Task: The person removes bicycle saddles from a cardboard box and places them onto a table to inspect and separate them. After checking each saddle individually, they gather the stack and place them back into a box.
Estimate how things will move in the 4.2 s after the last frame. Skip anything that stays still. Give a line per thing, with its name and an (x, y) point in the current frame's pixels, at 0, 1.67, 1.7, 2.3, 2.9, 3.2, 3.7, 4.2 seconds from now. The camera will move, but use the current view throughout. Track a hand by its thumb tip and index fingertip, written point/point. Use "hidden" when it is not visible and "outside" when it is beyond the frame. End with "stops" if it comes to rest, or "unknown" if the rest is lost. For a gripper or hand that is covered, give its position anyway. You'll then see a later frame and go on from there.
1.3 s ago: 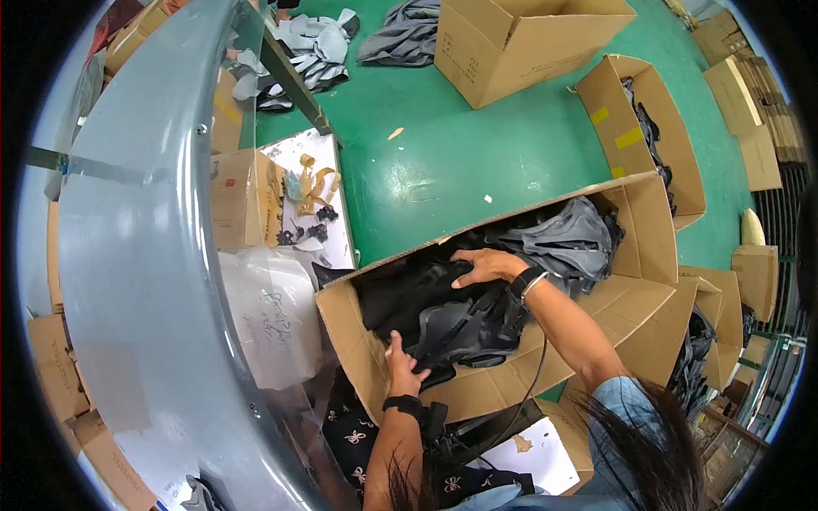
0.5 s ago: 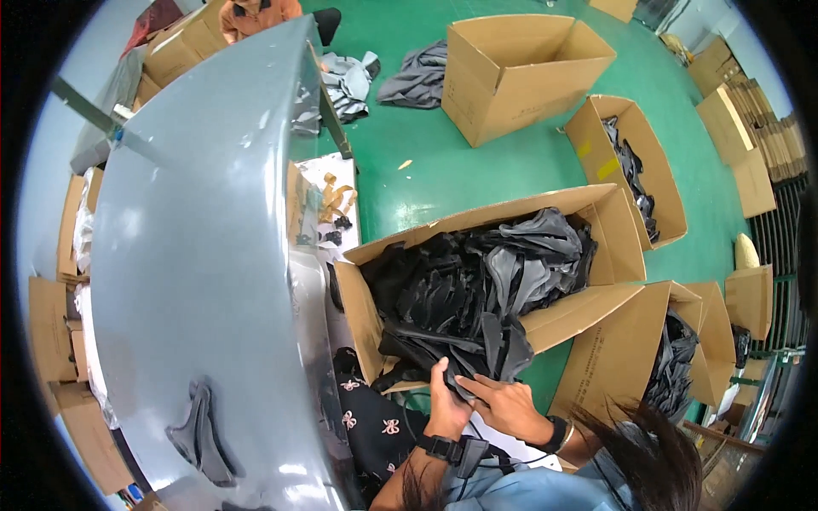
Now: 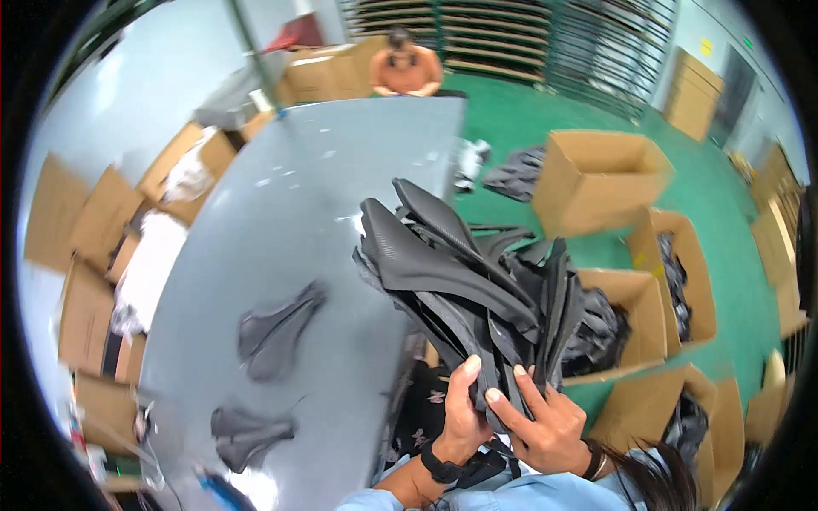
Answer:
first bundle of black saddle covers: (467, 287) (272, 414) (274, 412) (270, 445) (258, 449) (260, 444) (266, 473) (269, 479)
black saddle cover: hidden hidden hidden (189, 480) (169, 476) (195, 439) (190, 482) (187, 488)
black saddle cover: hidden hidden hidden hidden outside (202, 485) (194, 386) (180, 401)
left hand: (462, 360)/(501, 355) (280, 425)/(257, 409) (282, 426)/(261, 410) (201, 491)/(184, 480) outside/(167, 503) (195, 460)/(168, 455) outside/(172, 505) outside
right hand: (511, 421)/(490, 395) (270, 343)/(247, 337) (274, 344)/(253, 339) (229, 368)/(214, 364) (242, 353)/(217, 347) outside/(171, 486) (279, 347)/(285, 345) (270, 452)/(240, 448)

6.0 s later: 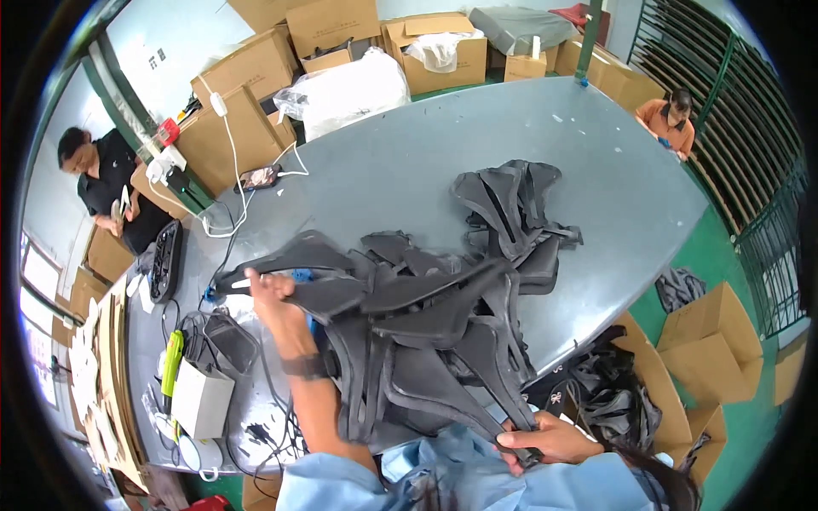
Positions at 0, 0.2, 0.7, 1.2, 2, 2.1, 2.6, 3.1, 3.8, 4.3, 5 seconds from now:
first bundle of black saddle covers: (422, 339) (421, 342) (427, 327) (430, 329) (448, 299) (448, 299) (463, 311) (466, 320) (448, 325) stops
blue electric cutter: (308, 300) (308, 300) (308, 300) (308, 300) (295, 303) (263, 318) (257, 339) stops
black saddle cover: (300, 272) (307, 270) (300, 273) (303, 269) (344, 250) stops
left hand: (259, 263)/(273, 279) (248, 264)/(265, 283) (244, 300)/(260, 307) (250, 293)/(269, 308) (302, 336)/(286, 311) (274, 343)/(256, 322) (414, 253)/(412, 243) (428, 214)/(424, 218) (201, 312)/(255, 318) (349, 309)/(389, 331) (362, 269)/(360, 281)
right hand: (492, 436)/(496, 448) (548, 416)/(541, 413) (592, 279)/(539, 283) (436, 399)/(433, 413) (528, 289)/(538, 281) (521, 303)/(532, 296) (537, 326)/(527, 303) (538, 328)/(537, 305) (578, 246)/(570, 252) (467, 304)/(469, 278) (496, 327)/(496, 303)

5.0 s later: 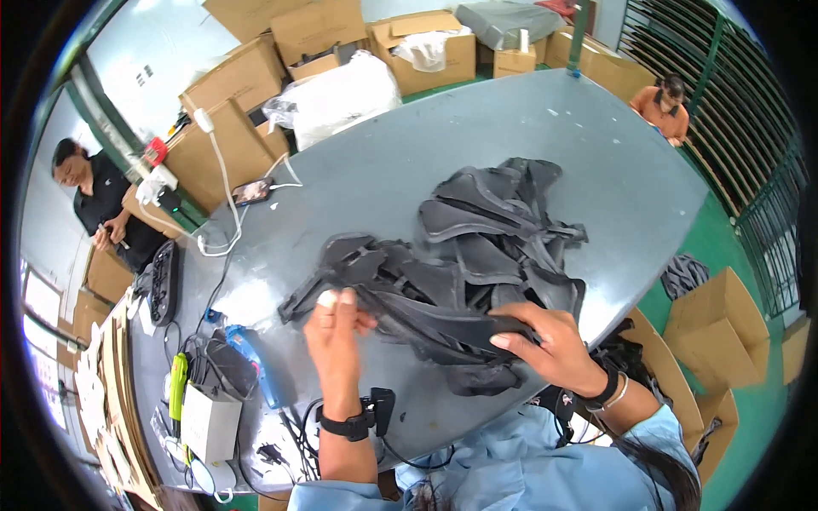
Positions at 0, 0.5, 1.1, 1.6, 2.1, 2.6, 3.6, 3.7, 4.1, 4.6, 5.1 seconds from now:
first bundle of black saddle covers: (447, 332) (447, 332) (447, 332) (473, 312) (492, 311) (470, 313) (534, 288) (534, 288) hidden hidden hidden
left hand: (355, 290)/(354, 302) (363, 348)/(373, 350) (316, 316)/(309, 310) (481, 293)/(467, 276) (331, 300)/(331, 281) (284, 339)/(265, 320) (542, 270)/(536, 253) (625, 327)/(627, 316) (589, 354)/(577, 355) (586, 314)/(560, 326) (574, 353)/(568, 357)
right hand: (499, 341)/(497, 315) (565, 374)/(584, 357) (590, 250)/(588, 224) (581, 184)/(572, 185) (523, 289)/(530, 270) (497, 318)/(505, 282) (686, 323)/(682, 316) (684, 357)/(680, 357) (623, 369)/(635, 367) (623, 348)/(609, 349) (576, 362)/(585, 373)

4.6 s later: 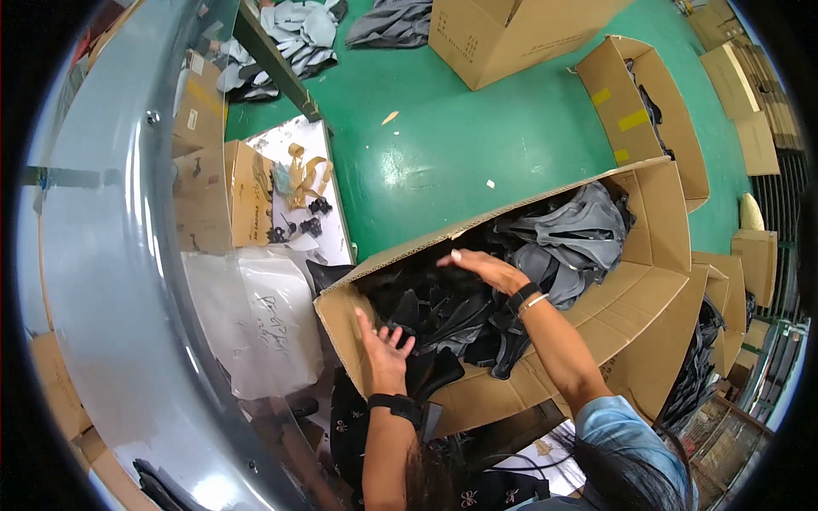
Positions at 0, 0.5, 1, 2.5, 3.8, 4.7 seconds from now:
second bundle of black saddle covers: (428, 319) (427, 320) (449, 365) outside outside outside
left hand: (358, 313)/(366, 323) (416, 326)/(419, 325) (463, 397)/(450, 379) outside outside unknown
right hand: (453, 256)/(441, 266) (431, 332)/(458, 301) (482, 392)/(483, 358) outside unknown

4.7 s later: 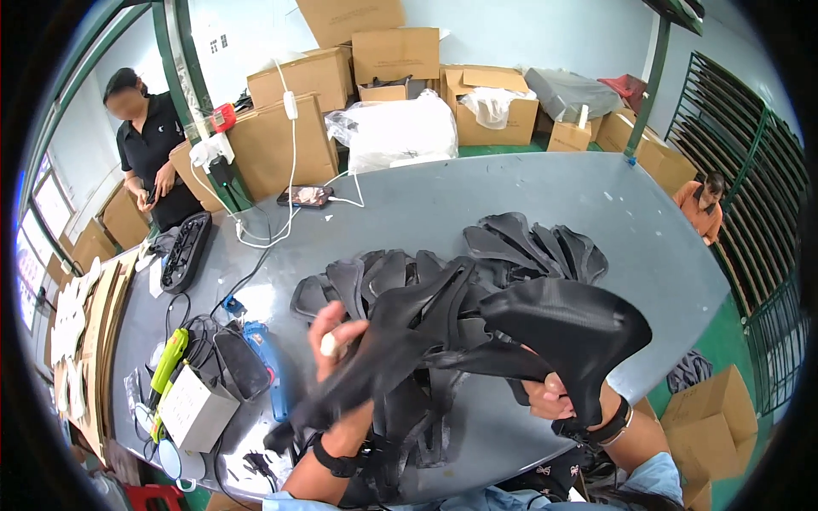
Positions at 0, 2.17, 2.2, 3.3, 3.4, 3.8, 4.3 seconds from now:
black saddle cover: hidden (526, 437) (522, 437) (498, 367) (495, 392) (477, 440) (451, 448)
left hand: (369, 341)/(343, 310) (426, 500)/(442, 497) (419, 505)/(434, 500) (496, 432)/(501, 431) (444, 406)/(439, 397) (496, 421)/(486, 396) (483, 431)/(481, 403)
right hand: (554, 387)/(521, 366) (569, 365)/(578, 363) (568, 364)/(577, 363) (514, 368)/(510, 355) (520, 372)/(511, 358) (479, 407)/(492, 377) (513, 412)/(521, 420)

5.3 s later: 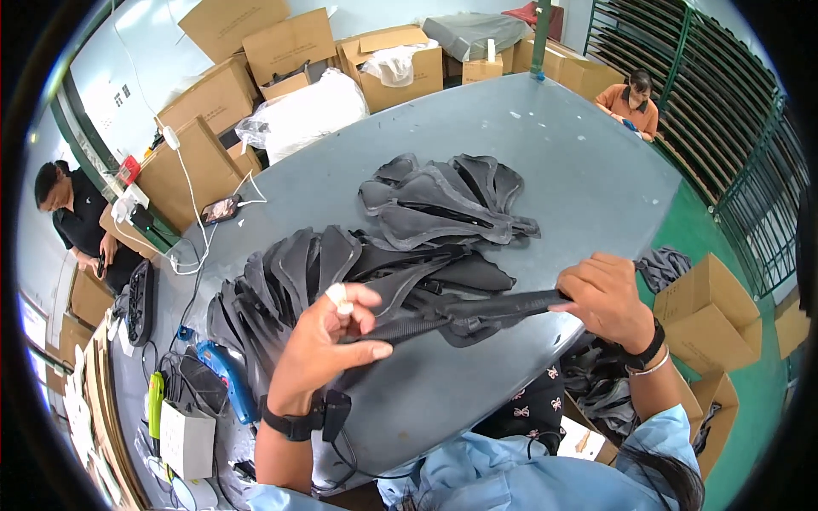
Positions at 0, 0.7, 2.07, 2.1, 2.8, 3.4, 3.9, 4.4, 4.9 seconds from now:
bundle of gray saddle covers: hidden hidden (622, 417) (619, 415) (620, 418) (631, 401) (680, 381) (615, 231) (393, 271)
left hand: (389, 352)/(380, 307) (327, 384)/(306, 366) (599, 352)/(595, 354) (597, 355)/(593, 357) (582, 374)/(580, 376) (594, 366)/(591, 369) (634, 372)/(623, 348) (526, 326)/(525, 298) (334, 383)/(327, 363)
right hand: (551, 304)/(567, 289) (609, 254)/(623, 252) (624, 429)/(615, 442) (629, 430)/(618, 447) (641, 434)/(628, 442) (638, 416)/(630, 422) (694, 419)/(686, 411) (690, 258)/(669, 252) (505, 191)/(493, 212)

